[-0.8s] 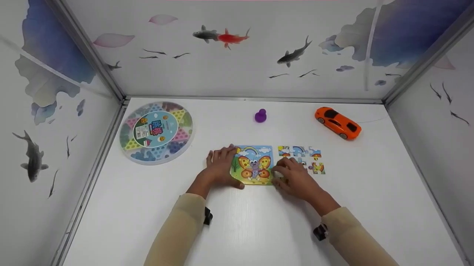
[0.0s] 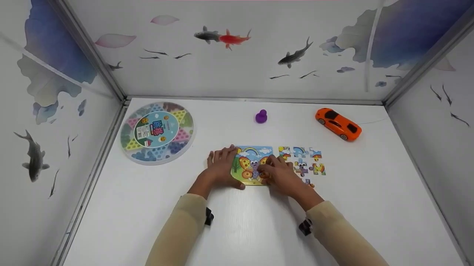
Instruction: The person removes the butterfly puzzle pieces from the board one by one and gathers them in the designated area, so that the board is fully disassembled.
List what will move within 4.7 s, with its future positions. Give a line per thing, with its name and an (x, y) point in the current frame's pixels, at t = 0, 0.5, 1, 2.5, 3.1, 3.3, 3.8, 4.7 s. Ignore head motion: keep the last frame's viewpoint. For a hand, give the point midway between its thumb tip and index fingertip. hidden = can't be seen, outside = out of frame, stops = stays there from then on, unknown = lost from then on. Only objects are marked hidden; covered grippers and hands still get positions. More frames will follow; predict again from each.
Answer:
butterfly puzzle corner piece: (264, 178) (265, 178) (264, 177) (280, 175) (300, 178) (309, 181) (320, 186) (319, 185)
right hand: (262, 176) (262, 177) (262, 176) (281, 178) (303, 184) (310, 185) (320, 187) (320, 188)

